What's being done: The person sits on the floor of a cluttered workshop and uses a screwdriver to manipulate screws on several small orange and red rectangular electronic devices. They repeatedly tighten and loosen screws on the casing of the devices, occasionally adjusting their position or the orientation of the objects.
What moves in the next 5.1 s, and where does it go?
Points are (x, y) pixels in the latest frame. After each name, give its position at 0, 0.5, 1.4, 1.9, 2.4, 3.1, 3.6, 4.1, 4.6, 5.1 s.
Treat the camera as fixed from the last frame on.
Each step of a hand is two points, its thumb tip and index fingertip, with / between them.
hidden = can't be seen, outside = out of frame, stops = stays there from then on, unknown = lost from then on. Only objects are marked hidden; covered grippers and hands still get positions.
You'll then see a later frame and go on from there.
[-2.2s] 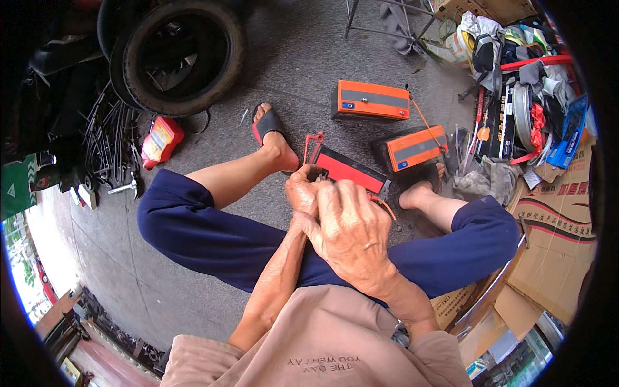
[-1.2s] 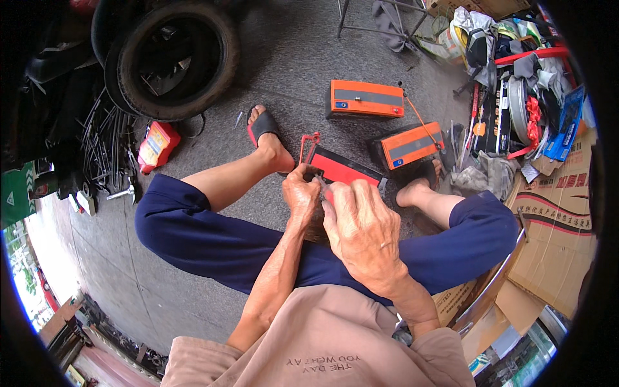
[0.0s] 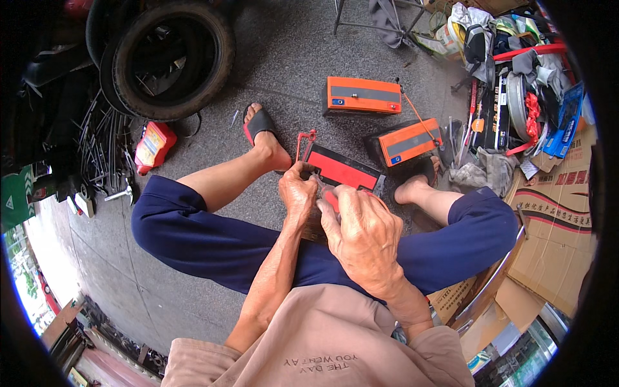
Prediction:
red-handled screwdriver: (328, 195) (336, 191) (341, 193) (344, 188) (419, 176) (505, 195) (502, 203) (498, 191) (492, 195) (491, 195)
short red battery cable: (299, 146) (298, 147) (302, 145) (303, 146) (306, 147) (296, 142) (312, 136) (299, 136) stops
left hand: (312, 176)/(310, 169) (310, 177)/(309, 168) (310, 177)/(310, 168) (312, 177)/(312, 168) (314, 170)/(306, 171) (305, 170)/(294, 166) (316, 160)/(312, 128) (304, 160)/(296, 154) unknown
right hand: (327, 215)/(336, 197) (344, 210)/(350, 188) (347, 202)/(351, 192) (353, 196)/(357, 174) (433, 190)/(446, 179) (516, 202)/(529, 195) (507, 206)/(517, 200) (496, 195)/(509, 189) (494, 200)/(509, 193) (487, 198)/(502, 190)

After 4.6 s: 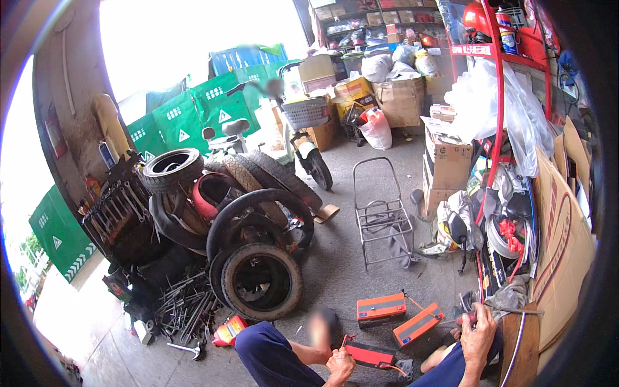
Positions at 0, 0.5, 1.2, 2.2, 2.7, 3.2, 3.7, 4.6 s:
red-handled screwdriver: (461, 318) (464, 319) (455, 319) (444, 311) (444, 311) (448, 314) (444, 315) (392, 349)
short red battery cable: (342, 343) (342, 344) (346, 343) (342, 344) (345, 337) (371, 350) (359, 341) (325, 335)
right hand: (466, 320)/(475, 308) (461, 323)/(471, 310) (465, 317)/(472, 305) (455, 310)/(459, 297) (454, 311)/(459, 298) (458, 313)/(462, 301) (457, 313)/(461, 300) (406, 342)/(413, 340)

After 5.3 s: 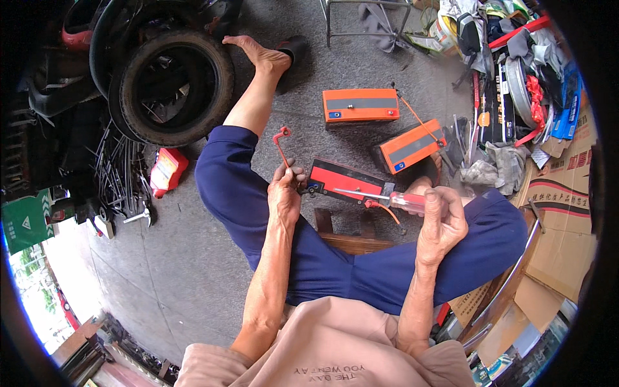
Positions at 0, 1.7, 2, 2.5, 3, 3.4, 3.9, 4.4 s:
red-handled screwdriver: (393, 199) (365, 199) (359, 202) (360, 203) (359, 201) (380, 201) (368, 206) (359, 215)
short red battery cable: (281, 151) (284, 150) (284, 150) (290, 156) (287, 160) (282, 160) (282, 159) (287, 163)
left hand: (288, 168)/(290, 159) (291, 166)/(293, 157) (291, 166)/(294, 158) (316, 190)/(310, 184) (314, 189)/(311, 186) (314, 186)/(314, 182) (315, 185)/(315, 180) (314, 193)/(315, 186)
right hand: (425, 192)/(429, 195) (384, 196)/(400, 194) (367, 204)/(389, 198) (364, 207)/(386, 199) (361, 202)/(385, 184) (393, 206)/(409, 203) (377, 214)/(396, 208) (363, 231)/(379, 218)

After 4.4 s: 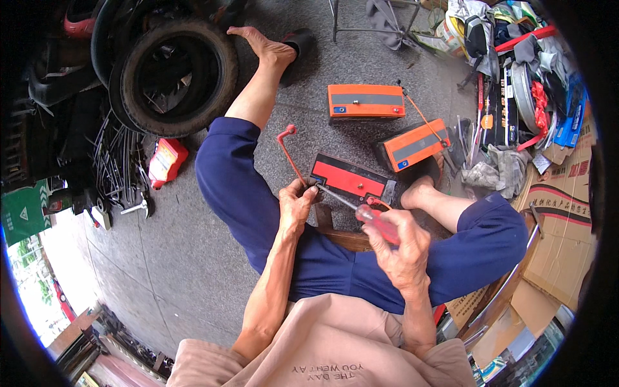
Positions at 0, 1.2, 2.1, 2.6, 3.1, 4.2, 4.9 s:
red-handled screwdriver: (363, 212) (348, 218) (345, 204) (331, 207) (332, 203) (342, 203) (346, 204)
short red battery cable: (289, 157) (286, 159) (311, 144) (320, 144) stops
left hand: (316, 188)/(317, 181) (314, 185)/(315, 181) (313, 183)/(307, 167) stops
right hand: (366, 228)/(384, 216) (355, 239)/(364, 218) (346, 215)/(359, 200) (316, 227)/(342, 216) (323, 222)/(342, 203) (339, 221)/(358, 202) (342, 218)/(361, 205)

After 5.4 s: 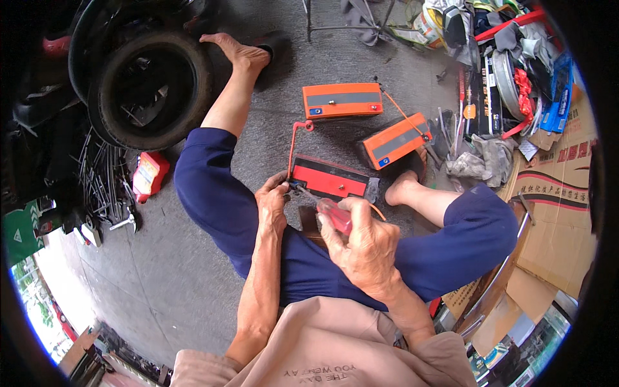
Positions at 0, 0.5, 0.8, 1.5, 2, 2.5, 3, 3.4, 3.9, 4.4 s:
red-handled screwdriver: (324, 205) (330, 206) (327, 209) (306, 221) (306, 215) (308, 213) (312, 208) (317, 204) (312, 210) (305, 202)
short red battery cable: (292, 147) (271, 157) (272, 156) (296, 147) stops
right hand: (323, 219)/(342, 206) (329, 217)/(349, 205) (331, 228)/(341, 201) (299, 244)/(308, 218) (295, 235)/(308, 213) (299, 233)/(313, 206) (302, 227)/(322, 202) (308, 218)/(327, 205) (306, 225)/(320, 202) (293, 230)/(305, 209)

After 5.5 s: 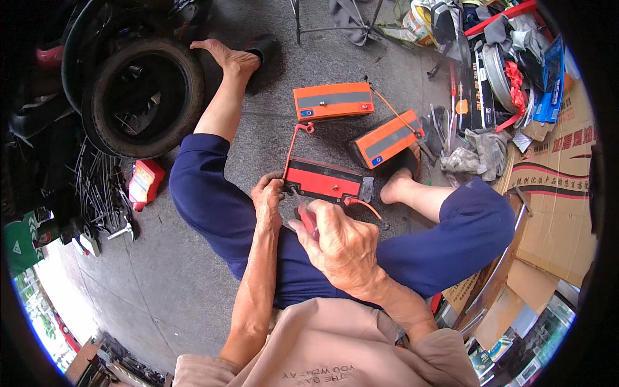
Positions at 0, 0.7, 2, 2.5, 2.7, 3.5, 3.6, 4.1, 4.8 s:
red-handled screwdriver: (304, 211) (314, 205) (313, 199) (309, 207) (314, 201) (305, 204) (301, 195) (299, 198) (480, 132)
left hand: (280, 181)/(283, 173) (280, 182)/(283, 173) (280, 177)/(283, 172) (293, 168)/(286, 160) (289, 169)/(285, 161) (285, 169)/(284, 162) (285, 169)/(284, 162) (285, 169)/(283, 163) (280, 173)/(278, 169)
right hand: (299, 228)/(313, 204) (308, 222)/(322, 195) (309, 212)/(327, 193) (311, 220)/(320, 193) (308, 210)/(323, 184) (301, 217)/(308, 190) (305, 222)/(300, 194) (291, 220)/(294, 206) (486, 138)/(505, 125)

